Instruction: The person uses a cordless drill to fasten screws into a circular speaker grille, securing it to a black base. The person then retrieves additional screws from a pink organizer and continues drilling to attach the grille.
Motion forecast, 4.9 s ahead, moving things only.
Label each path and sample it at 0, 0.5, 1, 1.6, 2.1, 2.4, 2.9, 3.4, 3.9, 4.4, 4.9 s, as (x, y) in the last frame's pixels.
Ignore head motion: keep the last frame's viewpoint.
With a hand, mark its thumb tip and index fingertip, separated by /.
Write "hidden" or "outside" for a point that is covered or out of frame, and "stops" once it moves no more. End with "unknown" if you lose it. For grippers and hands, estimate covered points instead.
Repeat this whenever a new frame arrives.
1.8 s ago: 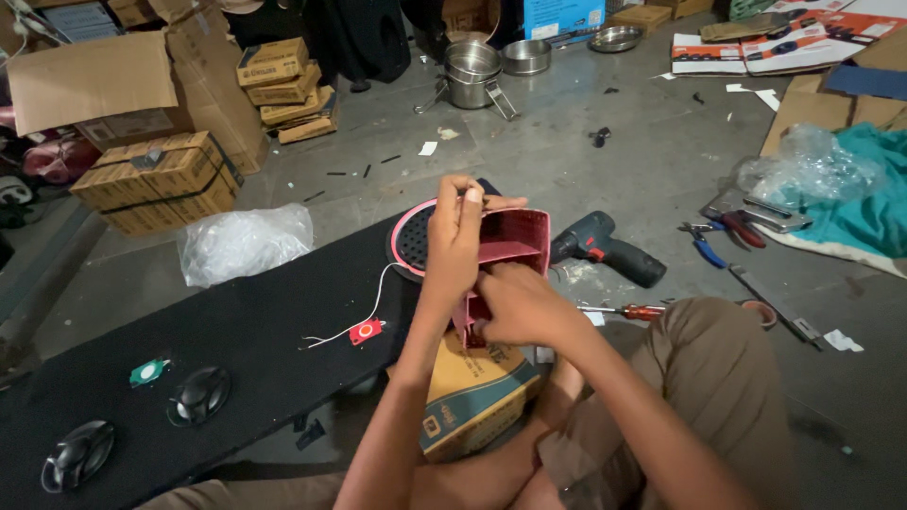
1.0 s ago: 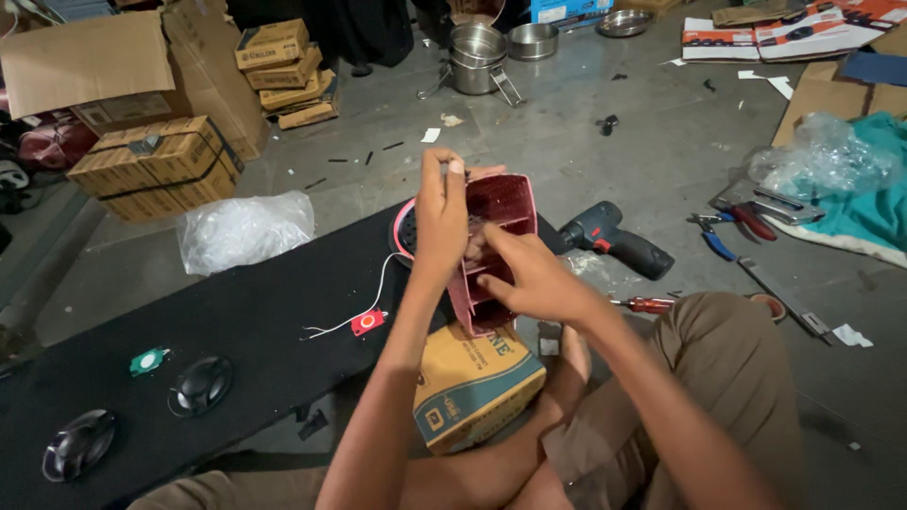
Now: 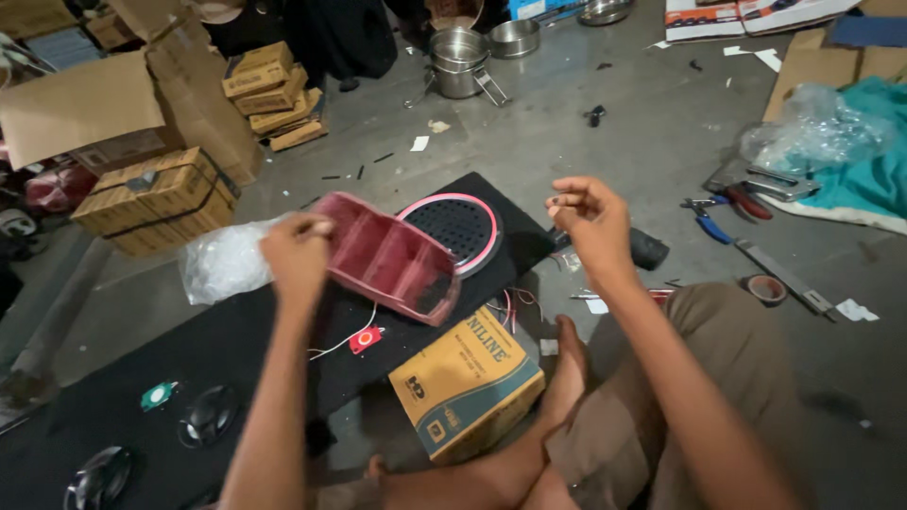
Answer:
pink perforated plastic organizer: (383, 259) (271, 284) (254, 290) stops
dark blue cordless drill: (633, 244) (633, 244) (633, 244) (557, 216) (588, 118) (560, 111) (484, 131) (468, 133) (435, 127) (435, 129) (427, 132)
small screw: (551, 207) hidden hidden hidden hidden (491, 221) (501, 221) (498, 219) (492, 221) stops
left hand: (318, 230)/(323, 220) (194, 270)/(178, 273) (486, 207)/(487, 209) (484, 216)/(485, 218) (483, 219)/(482, 215) (492, 221)/(492, 214) stops
right hand: (557, 216)/(557, 190) (569, 262)/(576, 265) (575, 243)/(589, 235) (591, 255)/(604, 241) (615, 154)/(642, 147) (603, 144)/(641, 104) (568, 159)/(578, 112) (561, 157)/(567, 114) (529, 145)/(525, 102) (530, 148)/(525, 109) (525, 148)/(519, 117)

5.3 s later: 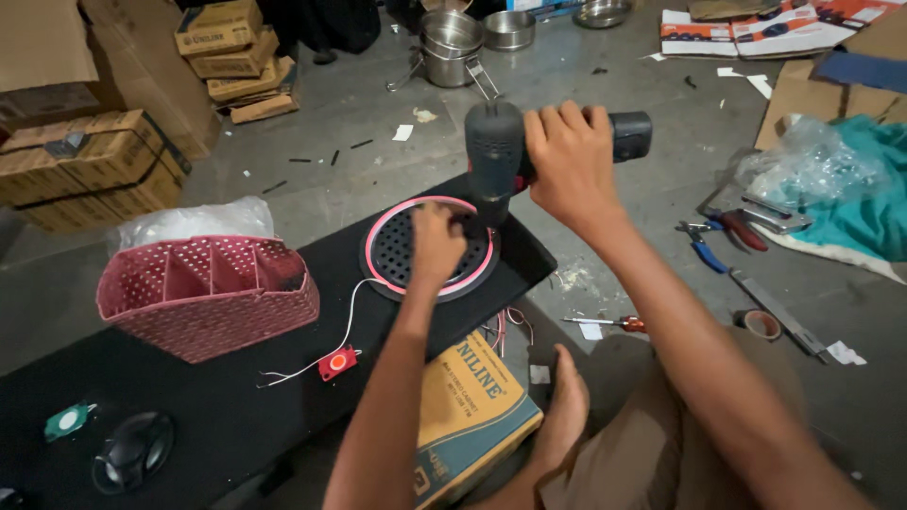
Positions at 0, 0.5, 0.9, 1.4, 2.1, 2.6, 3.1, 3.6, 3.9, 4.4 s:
left hand: (460, 225)/(462, 209) (429, 210)/(365, 213) (428, 215)/(364, 217) stops

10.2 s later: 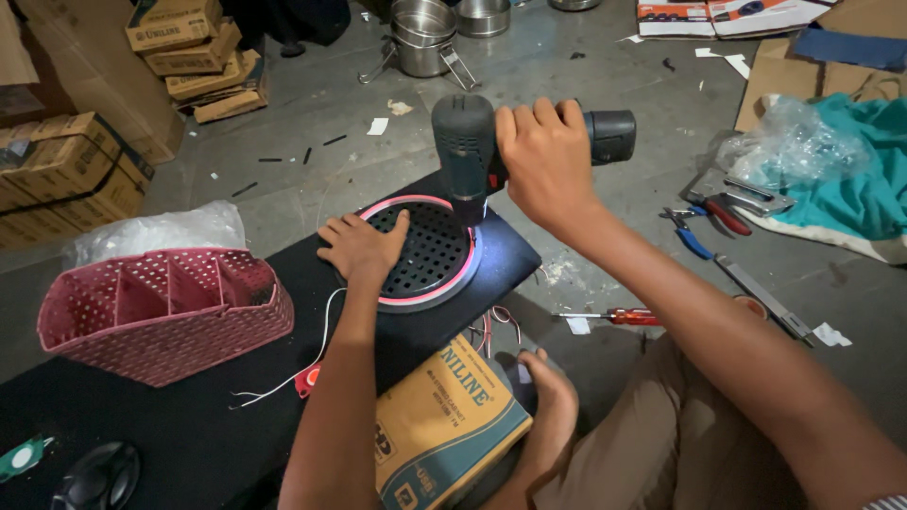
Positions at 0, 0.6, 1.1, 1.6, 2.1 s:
dark blue cordless drill: (490, 147) (489, 144) (490, 153) (506, 160) (494, 167)
left hand: (405, 214)/(346, 221) (406, 216)/(347, 223) (405, 123)/(421, 106) (433, 86)/(454, 104) (419, 86)/(449, 113)
right hand: (527, 153)/(512, 126) (524, 153)/(506, 118) (515, 180)/(506, 131) (556, 175)/(593, 138) (547, 194)/(585, 165)

